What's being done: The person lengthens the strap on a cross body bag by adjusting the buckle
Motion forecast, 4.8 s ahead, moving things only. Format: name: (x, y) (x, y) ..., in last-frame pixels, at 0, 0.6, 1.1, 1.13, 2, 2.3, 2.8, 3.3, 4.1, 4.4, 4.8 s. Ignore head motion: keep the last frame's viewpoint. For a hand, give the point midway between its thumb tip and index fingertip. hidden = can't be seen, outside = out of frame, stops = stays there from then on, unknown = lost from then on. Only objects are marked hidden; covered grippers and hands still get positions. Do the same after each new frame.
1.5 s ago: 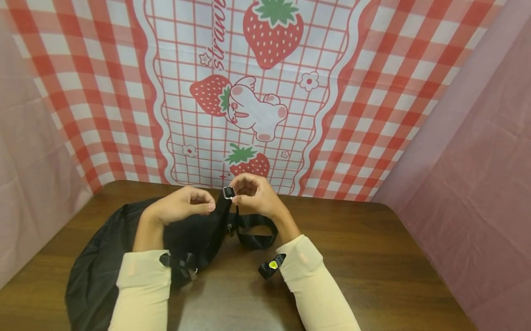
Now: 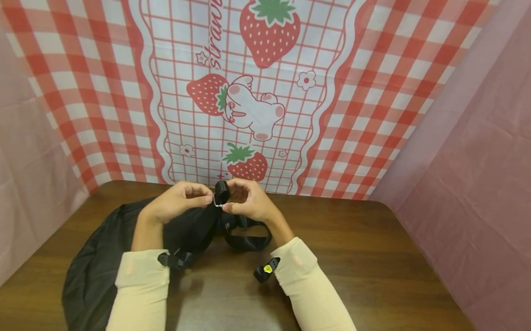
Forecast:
left hand: (218, 200) (219, 202) (216, 203) (215, 203) (218, 190) (220, 188) (221, 185) (220, 180) stops
right hand: (226, 198) (231, 195) (231, 192) (232, 192) (226, 192) (226, 192) (227, 202) (228, 205) (240, 209) (243, 213) (250, 214)

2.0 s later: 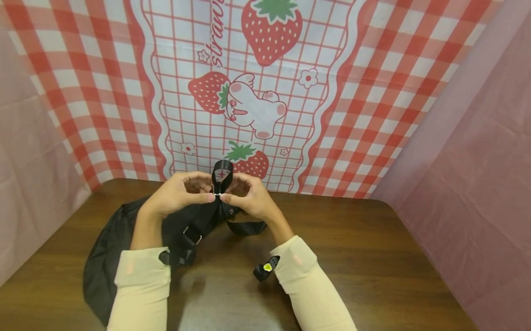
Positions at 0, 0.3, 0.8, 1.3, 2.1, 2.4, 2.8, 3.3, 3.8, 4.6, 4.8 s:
right hand: (228, 190) (228, 191) (229, 201) (229, 203) (241, 207) (244, 211) (251, 213) (256, 215) (262, 217) (273, 220) (274, 221)

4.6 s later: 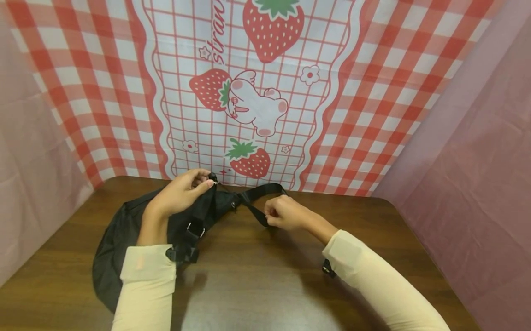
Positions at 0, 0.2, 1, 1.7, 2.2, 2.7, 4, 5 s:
left hand: (219, 178) (218, 177) (221, 179) (229, 183) (233, 186) (234, 191) (227, 195) (219, 201)
right hand: (274, 218) (275, 218) (270, 218) (250, 204) (240, 191) stops

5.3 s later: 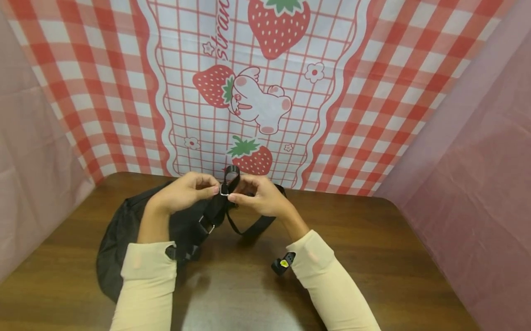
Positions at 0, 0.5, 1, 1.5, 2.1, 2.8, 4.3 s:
left hand: (225, 192) (228, 189) (229, 187) (228, 182) (222, 175) (216, 172) (278, 233)
right hand: (236, 196) (236, 195) (235, 197) (231, 200) (240, 205) (252, 210) (324, 220)

